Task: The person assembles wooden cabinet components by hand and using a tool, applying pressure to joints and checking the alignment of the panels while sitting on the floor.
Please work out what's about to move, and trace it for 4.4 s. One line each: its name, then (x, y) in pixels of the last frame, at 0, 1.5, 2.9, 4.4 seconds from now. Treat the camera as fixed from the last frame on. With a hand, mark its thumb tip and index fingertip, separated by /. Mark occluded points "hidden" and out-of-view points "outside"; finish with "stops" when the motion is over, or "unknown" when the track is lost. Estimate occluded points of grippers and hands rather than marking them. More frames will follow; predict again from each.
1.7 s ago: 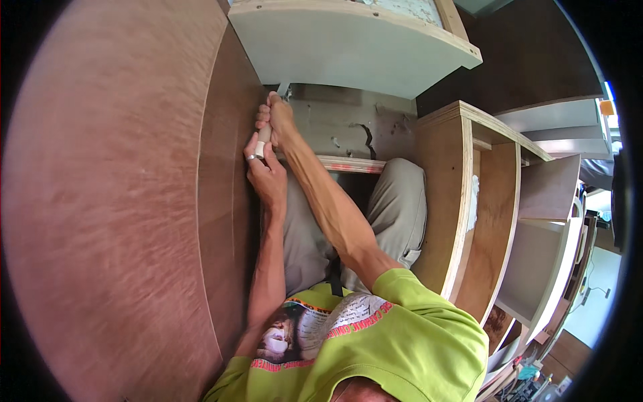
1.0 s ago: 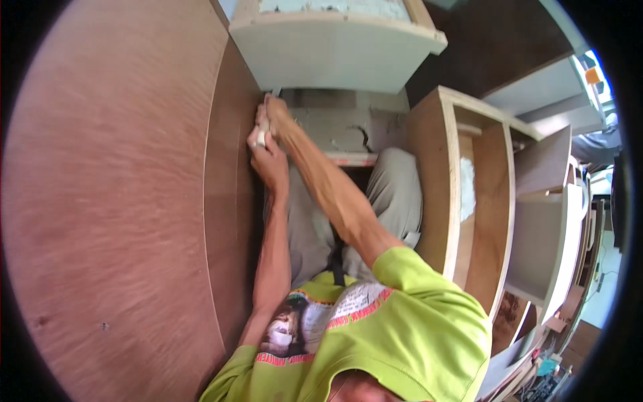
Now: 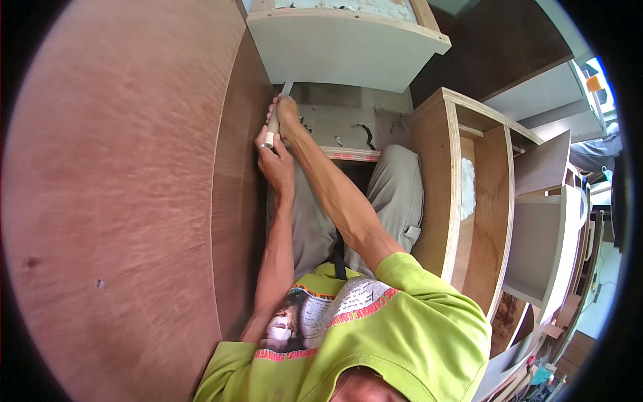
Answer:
wooden-handled chisel: (276, 116) (269, 119) (274, 116) (299, 118)
right hand: (281, 95)/(275, 100) (268, 99)/(261, 106) (271, 98)/(268, 105) (297, 103)/(295, 111)

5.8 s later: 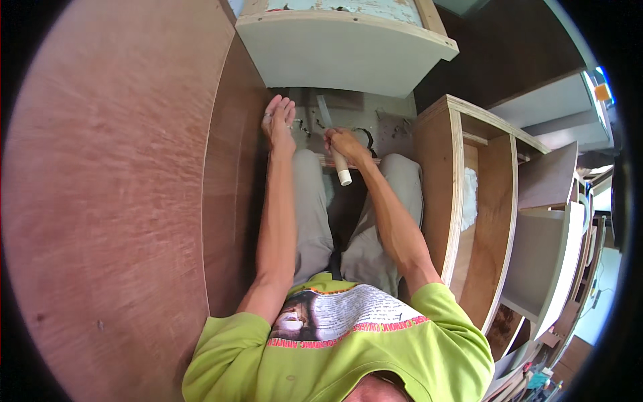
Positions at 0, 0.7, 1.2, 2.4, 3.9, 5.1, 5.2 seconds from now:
wooden-handled chisel: (334, 144) (267, 131) (269, 124) (278, 118) (262, 118) (273, 119) (274, 120)
left hand: (275, 99)/(275, 95) outside outside outside outside stops
right hand: (325, 130)/(323, 139) (271, 114)/(285, 99) (269, 104)/(279, 88) (280, 100)/(287, 95) (261, 92)/(262, 92) (277, 93)/(274, 91) (277, 93)/(275, 92)

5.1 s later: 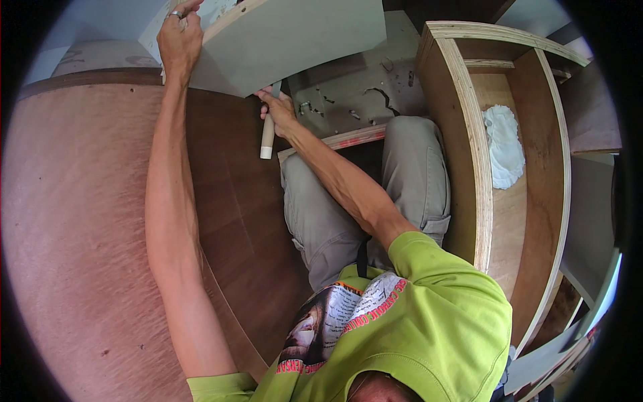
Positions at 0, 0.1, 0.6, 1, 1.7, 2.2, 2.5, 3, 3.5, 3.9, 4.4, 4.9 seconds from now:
wooden-handled chisel: (270, 120) (272, 120) (279, 117) (278, 131) (273, 119) (275, 121) (285, 113) (289, 107) (296, 120) (286, 120) (272, 117) (308, 98)
left hand: (190, 12)/(198, 1) (190, 13)/(199, 2) (191, 11)/(202, 1) (192, 12)/(203, 2) (201, 4)/outside stops
right hand: (262, 94)/(260, 92) (262, 94)/(261, 93) (272, 92)/(271, 92) (275, 108)/(286, 90) (265, 95)/(270, 80) (265, 99)/(277, 83) (276, 91)/(299, 73) (281, 82)/(303, 66) (291, 94)/(300, 76) (281, 95)/(292, 78) (266, 92)/(273, 77) (302, 74)/(326, 58)

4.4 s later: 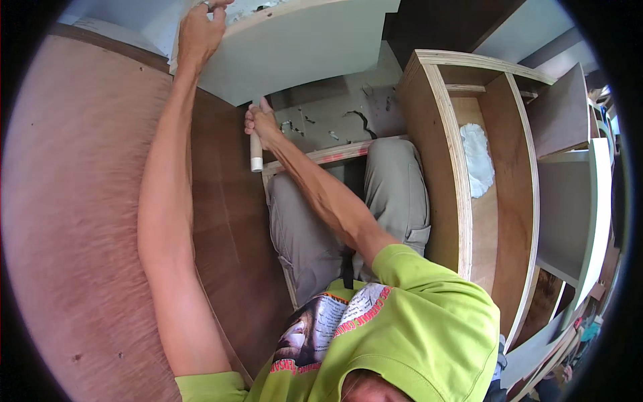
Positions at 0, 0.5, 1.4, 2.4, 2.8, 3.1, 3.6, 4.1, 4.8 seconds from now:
wooden-handled chisel: (255, 133) (292, 116) (276, 125) (247, 137) (247, 139) (246, 136) (252, 143) (248, 158) (265, 137)
right hand: (252, 107)/(259, 93) (289, 92)/(311, 79) (277, 102)/(295, 87) (244, 114)/(245, 103) (240, 116)/(238, 105) (238, 115)/(238, 106) (250, 118)/(251, 107) (245, 136)/(241, 120) (260, 115)/(261, 113)

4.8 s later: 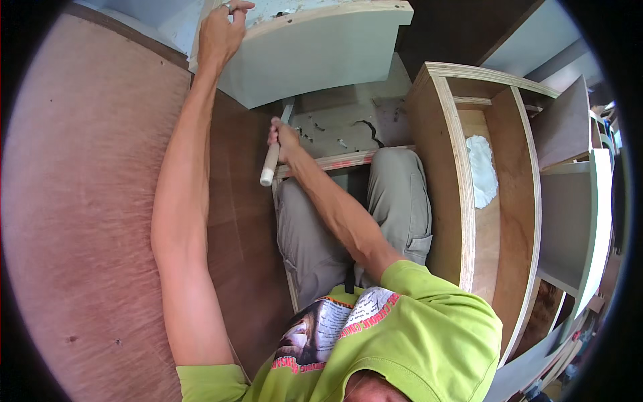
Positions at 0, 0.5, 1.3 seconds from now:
wooden-handled chisel: (275, 143) (265, 139) (262, 140)
right hand: (272, 120)/(272, 119) (264, 108)/(268, 109) (256, 115)/(259, 112)

